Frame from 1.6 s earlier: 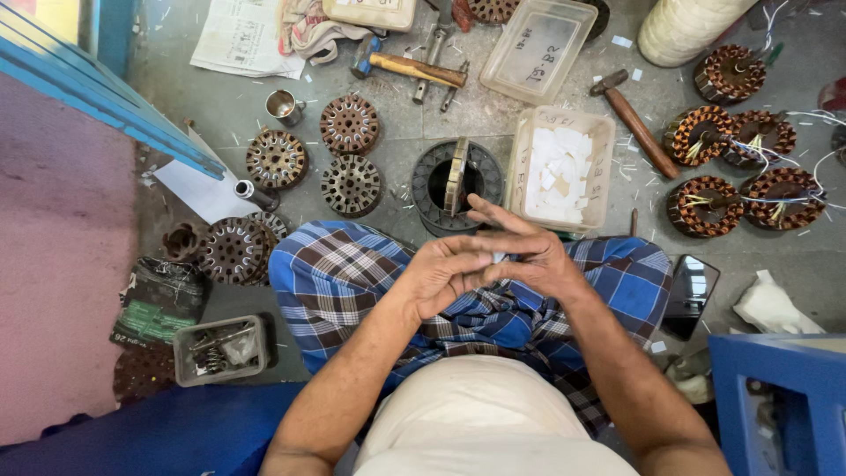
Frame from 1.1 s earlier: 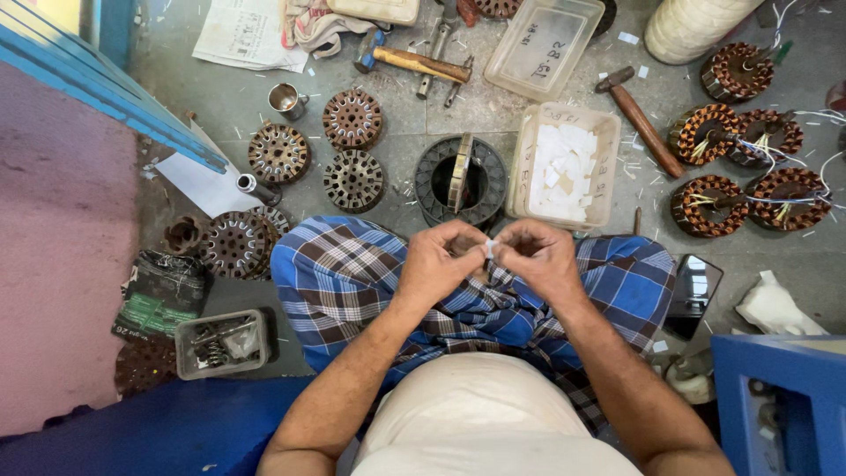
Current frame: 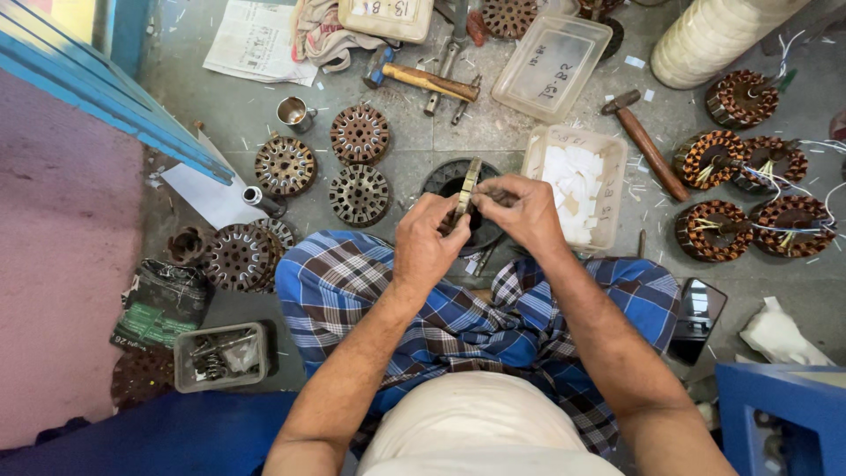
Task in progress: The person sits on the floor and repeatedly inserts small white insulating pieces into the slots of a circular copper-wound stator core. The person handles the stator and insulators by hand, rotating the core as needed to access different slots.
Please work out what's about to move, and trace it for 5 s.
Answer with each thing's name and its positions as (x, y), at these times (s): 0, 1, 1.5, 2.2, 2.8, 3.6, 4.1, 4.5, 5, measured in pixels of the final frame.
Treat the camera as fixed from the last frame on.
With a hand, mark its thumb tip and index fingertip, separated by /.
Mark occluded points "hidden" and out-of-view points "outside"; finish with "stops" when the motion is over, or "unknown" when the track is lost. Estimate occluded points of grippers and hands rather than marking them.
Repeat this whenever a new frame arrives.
small white insulating piece: hidden hidden hidden hidden hidden (511, 244) (495, 254) (483, 250) hidden
left hand: (466, 218)/(460, 196) (467, 219)/(460, 192) (467, 222)/(458, 193) (466, 220)/(459, 203) (467, 231)/(451, 201) (501, 252)/(504, 251) (491, 256)/(491, 249) (477, 243)/(475, 240) (466, 220)/(460, 193)
right hand: (480, 198)/(481, 189) (478, 197)/(478, 190) (477, 205)/(478, 193) (547, 203)/(552, 185) (551, 225)/(557, 211) (523, 254)/(517, 242) (501, 257)/(504, 250) (489, 262)/(489, 243) (481, 202)/(481, 192)

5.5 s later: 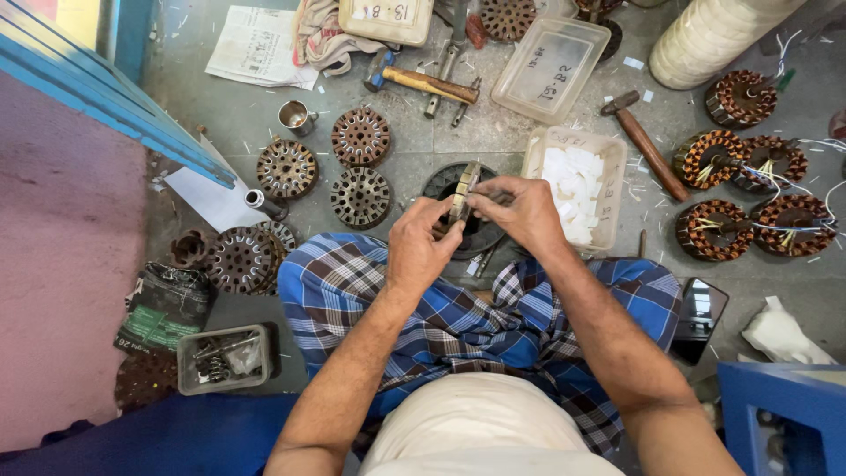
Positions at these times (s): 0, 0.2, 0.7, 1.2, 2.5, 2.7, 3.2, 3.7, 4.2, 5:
small white insulating piece: hidden hidden hidden hidden hidden (547, 200) (486, 251) (476, 256) (476, 234) (475, 202)
left hand: (463, 225)/(456, 197) (466, 228)/(459, 199) (467, 222)/(463, 197) (467, 226)/(460, 200) (460, 233)/(446, 206) (458, 235)/(449, 223) (480, 256)/(479, 247) (471, 251)/(467, 249) (463, 227)/(457, 200) (469, 227)/(456, 194)
right hand: (475, 200)/(477, 190) (477, 199)/(480, 194) (482, 206)/(482, 198) (478, 213)/(479, 201) (552, 204)/(555, 194) (545, 212)/(545, 197) (496, 254)/(494, 245) (482, 265)/(479, 244) (478, 210)/(478, 198) (485, 209)/(484, 195)

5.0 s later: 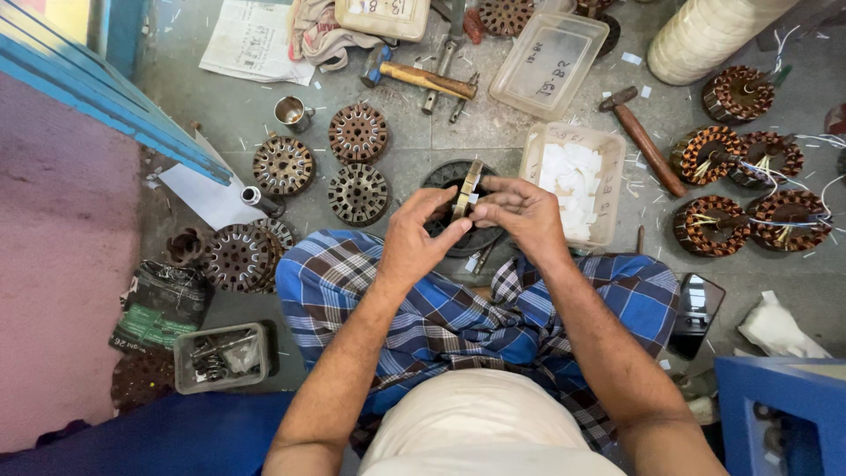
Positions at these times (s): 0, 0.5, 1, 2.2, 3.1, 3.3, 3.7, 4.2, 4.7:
small white insulating piece: hidden hidden hidden hidden (479, 251) (480, 266) (474, 233) (465, 200) (469, 202)
left hand: (467, 224)/(454, 191) (463, 220)/(458, 199) (464, 219)/(457, 196) (462, 229)/(448, 200) (473, 257)/(475, 251) (477, 261)/(475, 261) (466, 235)/(460, 229) (461, 225)/(452, 196) (462, 224)/(455, 198)
right hand: (483, 206)/(482, 192) (476, 204)/(476, 198) (474, 210)/(475, 197) (553, 208)/(554, 197) (489, 254)/(489, 245) (485, 263)/(486, 257) (485, 242)/(485, 228) (472, 207)/(473, 196) (480, 210)/(481, 193)

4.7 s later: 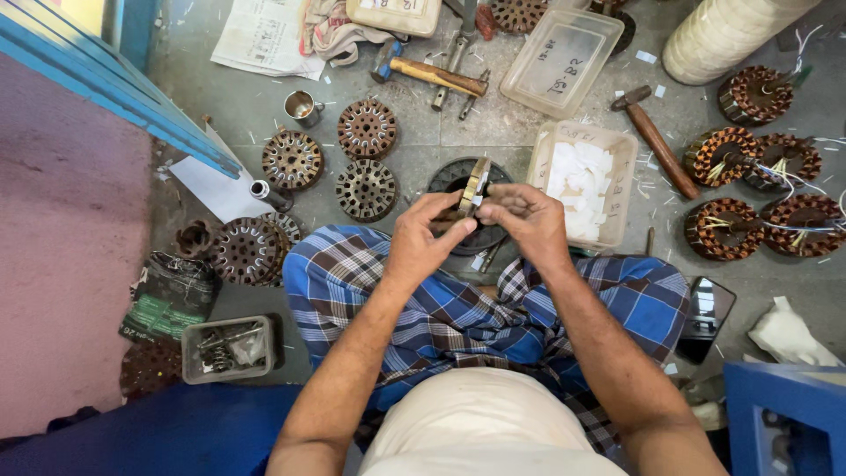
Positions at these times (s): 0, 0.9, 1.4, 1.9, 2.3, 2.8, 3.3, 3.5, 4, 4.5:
small white insulating piece: hidden hidden hidden hidden hidden hidden hidden (551, 201) (489, 240) (487, 268)
left hand: (470, 222)/(463, 195) (470, 223)/(463, 199) (464, 220)/(454, 198) (468, 232)/(455, 203) (464, 238)/(449, 212) (464, 224)/(455, 209) (472, 224)/(457, 202) (468, 225)/(448, 199) (485, 247)/(483, 240) (487, 265)/(480, 264)
right hand: (489, 209)/(490, 191) (483, 212)/(484, 198) (554, 213)/(559, 198) (546, 217)/(554, 206) (541, 226)/(547, 210) (554, 210)/(557, 194) (565, 197)/(570, 186) (548, 207)/(551, 195) (498, 247)/(501, 232) (490, 268)/(489, 257)

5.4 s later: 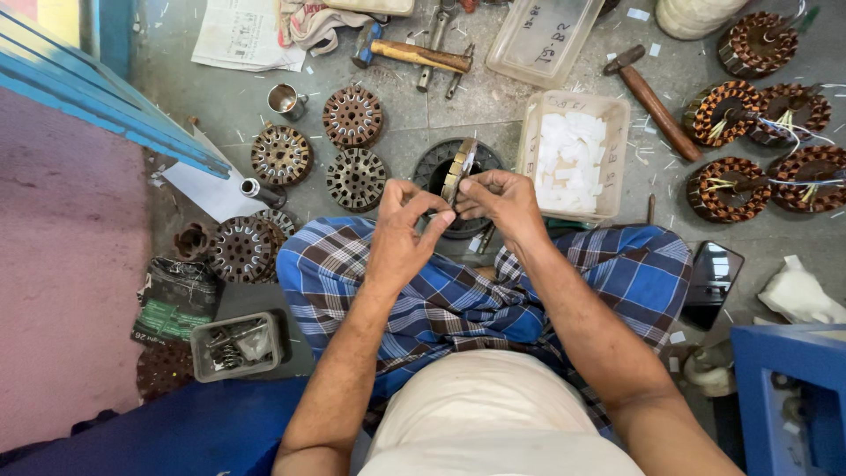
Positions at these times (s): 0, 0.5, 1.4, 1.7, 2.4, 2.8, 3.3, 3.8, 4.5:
small white insulating piece: hidden hidden hidden hidden (466, 240) (462, 248) (468, 180) hidden hidden
left hand: (451, 214)/(443, 206) (455, 223)/(452, 212) (438, 216)/(436, 207) (432, 223)/(426, 222) (457, 249)/(459, 238) (458, 247)/(454, 244) (452, 206)/(441, 179) (455, 208)/(448, 180) (454, 208)/(449, 180)
right hand: (465, 183)/(462, 185) (467, 190)/(465, 184) (463, 211)/(465, 188) (464, 214)/(460, 202) (473, 249)/(471, 240) (469, 260)/(469, 242) (475, 184)/(475, 173) (469, 184)/(470, 174) (466, 181)/(470, 177)

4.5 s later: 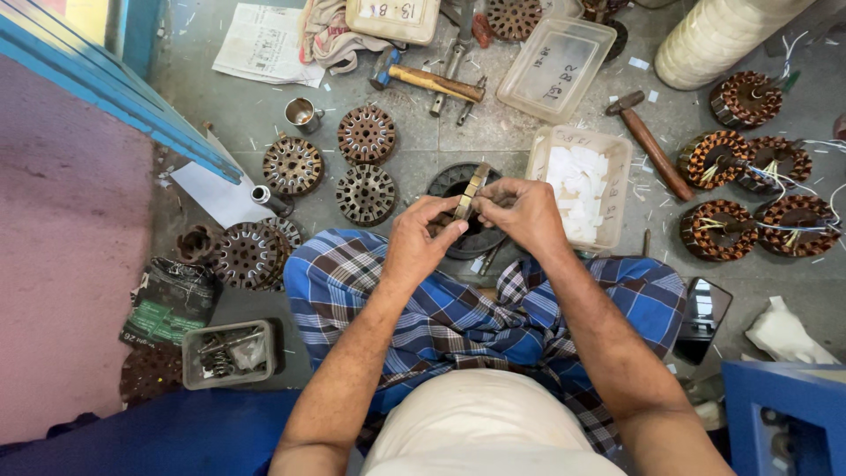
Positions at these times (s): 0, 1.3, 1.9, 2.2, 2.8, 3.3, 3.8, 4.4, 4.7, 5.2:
small white insulating piece: hidden hidden hidden hidden (559, 193) (492, 253) (491, 271) (478, 218) (466, 201) (473, 200)
left hand: (465, 226)/(461, 199) (466, 219)/(458, 197) (464, 217)/(455, 204) (465, 238)/(452, 218) (451, 236)/(447, 226) (481, 257)/(486, 255) (489, 270)/(487, 265) (465, 235)/(454, 219) (460, 223)/(453, 199) (461, 225)/(455, 196)
right hand: (476, 202)/(480, 198) (479, 211)/(479, 196) (547, 219)/(557, 198) (545, 215)/(552, 199) (565, 199)/(568, 188) (494, 277)/(492, 257) (498, 268)/(499, 263) (483, 226)/(485, 214) (475, 208)/(475, 198) (478, 208)/(483, 184)

